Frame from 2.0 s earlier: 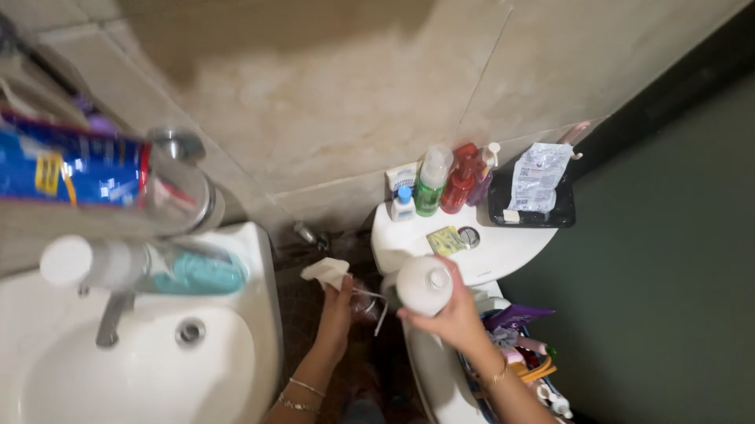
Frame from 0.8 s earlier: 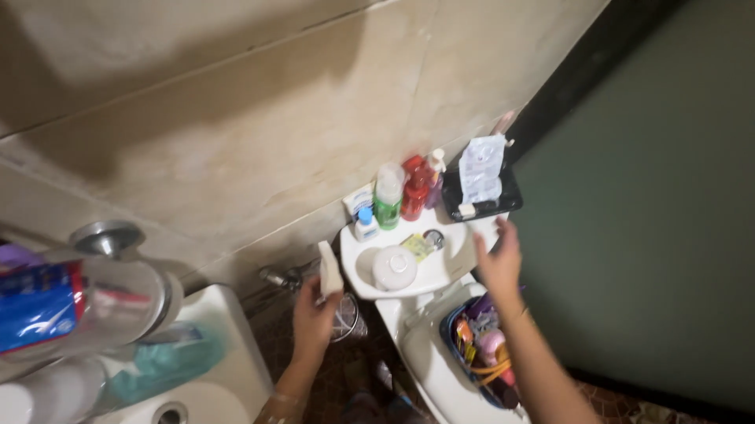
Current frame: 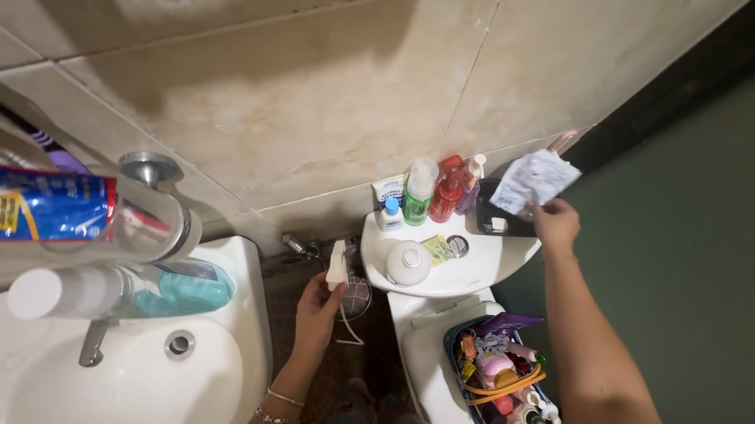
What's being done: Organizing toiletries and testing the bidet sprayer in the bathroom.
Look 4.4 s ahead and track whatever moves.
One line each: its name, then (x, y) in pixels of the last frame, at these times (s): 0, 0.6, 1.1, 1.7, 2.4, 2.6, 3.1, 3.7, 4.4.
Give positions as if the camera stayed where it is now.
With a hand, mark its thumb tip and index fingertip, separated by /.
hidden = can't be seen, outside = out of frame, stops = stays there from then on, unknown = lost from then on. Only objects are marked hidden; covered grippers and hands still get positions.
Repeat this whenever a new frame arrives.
white spray nozzle with tube: (337, 266) (235, 374) outside outside outside stops
white printed sachet: (533, 184) (311, 299) (190, 396) (177, 387) (123, 415) outside outside (98, 383) (97, 377)
left hand: (342, 287)/(337, 274) (215, 400)/(217, 381) outside (11, 335)/outside (139, 423)/(131, 406) outside/(136, 417) outside/(113, 417) (117, 382)/(102, 379) (115, 372)/(106, 366)
right hand: (526, 207)/(540, 211) (348, 307)/(343, 282) (239, 401)/(231, 369) (221, 398)/(220, 390) (194, 421)/(193, 370) (178, 423)/(175, 355) (146, 405)/(135, 388) (44, 318)/(62, 293) (68, 310)/(53, 296)

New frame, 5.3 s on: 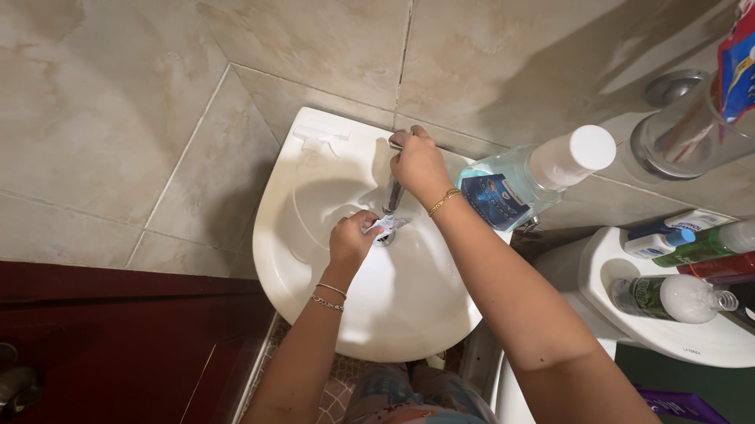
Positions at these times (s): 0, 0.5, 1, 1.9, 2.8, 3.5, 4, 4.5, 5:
white printed sachet: (386, 224) (386, 226) (387, 227) (395, 239) (431, 253) (417, 321) (412, 271) (424, 237) (427, 243)
chrome cross-shaped tap handle: (402, 144) (403, 144) (405, 143) (412, 160) stops
left hand: (382, 230)/(376, 220) (382, 228)/(376, 219) (382, 229)/(375, 219) (386, 246)/(381, 240) (332, 266)/(343, 242) (350, 300)/(375, 246) (387, 287)/(392, 255) (411, 271)/(409, 246) (420, 276)/(413, 243)
right hand: (401, 157)/(393, 139) (401, 158)/(393, 140) (401, 158)/(392, 139) (406, 195)/(418, 166) (451, 237)/(438, 228) (432, 268)/(416, 259) (418, 246)/(408, 235) (444, 206)/(441, 202) (449, 213)/(448, 208)

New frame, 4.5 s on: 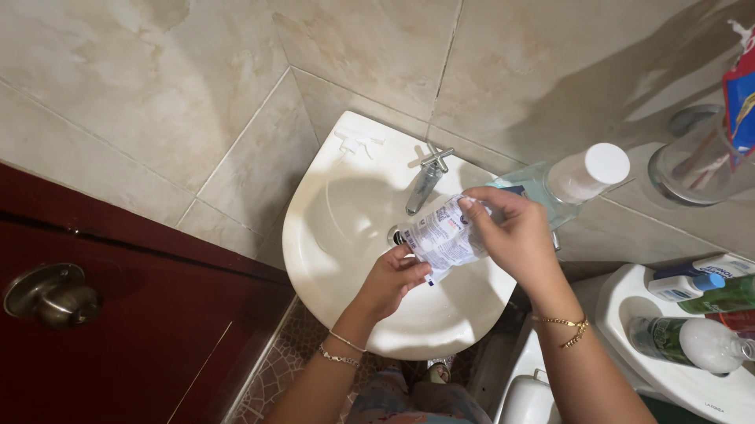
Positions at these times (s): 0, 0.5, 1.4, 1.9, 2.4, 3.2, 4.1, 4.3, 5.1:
white printed sachet: (442, 237) (444, 243) (424, 227) (418, 258) (425, 266) (444, 262) (444, 256) (441, 260) (432, 269)
left hand: (426, 270)/(427, 247) (433, 275)/(431, 245) (383, 243)/(424, 232) (382, 253)/(408, 246) (392, 256)/(415, 252) (423, 259)/(415, 227) (414, 272)/(419, 269) (408, 264)/(419, 263) (407, 263)/(417, 261)
right hand: (464, 205)/(461, 203) (467, 212)/(467, 209) (458, 224)/(452, 211) (444, 240)/(439, 232) (428, 238)/(443, 244) (442, 241)/(451, 252) (458, 227)/(457, 240) (446, 231)/(446, 243) (433, 241)/(442, 258)

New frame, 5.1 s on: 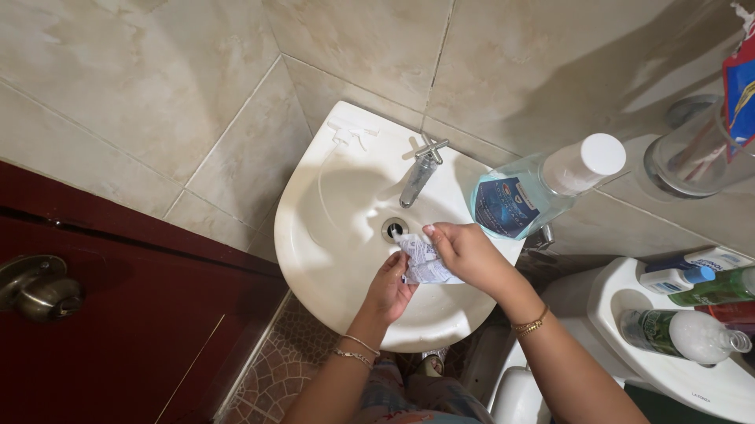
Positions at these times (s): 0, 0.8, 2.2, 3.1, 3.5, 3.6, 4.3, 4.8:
white printed sachet: (426, 259) (454, 269) (734, 413) outside outside outside outside outside
left hand: (400, 254)/(411, 251) (387, 252)/(422, 253) (683, 357)/(720, 391) outside outside outside outside outside
right hand: (426, 230)/(436, 248) (460, 239)/(459, 246) outside/(687, 404) outside outside outside outside outside

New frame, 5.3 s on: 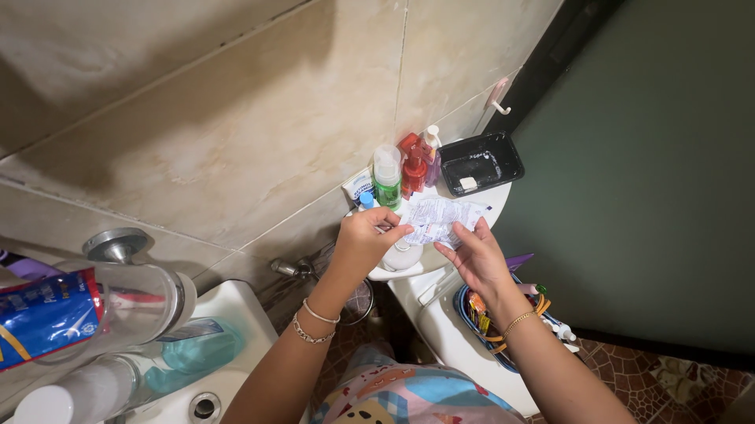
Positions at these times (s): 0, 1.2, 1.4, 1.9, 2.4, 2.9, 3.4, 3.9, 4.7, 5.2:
white printed sachet: (442, 220) (438, 214) (437, 213) (434, 213) (433, 212) (432, 212) (430, 211) (428, 211) (424, 214) (422, 213)
right hand: (457, 224)/(457, 211) (448, 220)/(457, 194) (448, 219)/(457, 194) (446, 218)/(454, 191) (447, 217)/(454, 190) (448, 216)/(455, 190) (445, 215)/(451, 189) (443, 218)/(448, 190) stops

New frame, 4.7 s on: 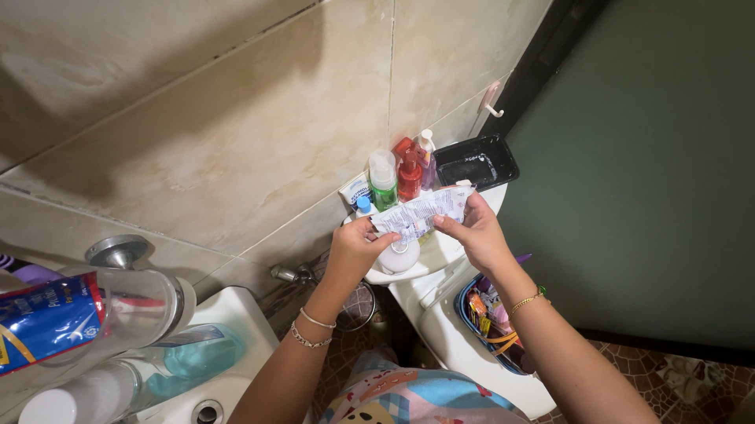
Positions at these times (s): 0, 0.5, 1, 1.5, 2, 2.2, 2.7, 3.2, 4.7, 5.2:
white printed sachet: (420, 216) (418, 215) (413, 216) (417, 213) (418, 209) (414, 211) (414, 212) (410, 213) (447, 250) (441, 256)
left hand: (397, 237)/(389, 228) (396, 238)/(389, 225) (394, 239)/(388, 224) (395, 239)/(387, 227) (394, 239)/(389, 227) (391, 241)/(386, 226) (391, 242)/(385, 224) (390, 245)/(386, 231) (443, 295)/(445, 283) (448, 302)/(454, 299)
right hand: (436, 220)/(440, 193) (435, 221)/(439, 195) (433, 223)/(434, 197) (440, 218)/(441, 194) (445, 216)/(446, 193) (440, 215)/(440, 197) (441, 214)/(440, 200) (444, 211)/(439, 194) (451, 289)/(448, 282) (454, 301)/(449, 294)

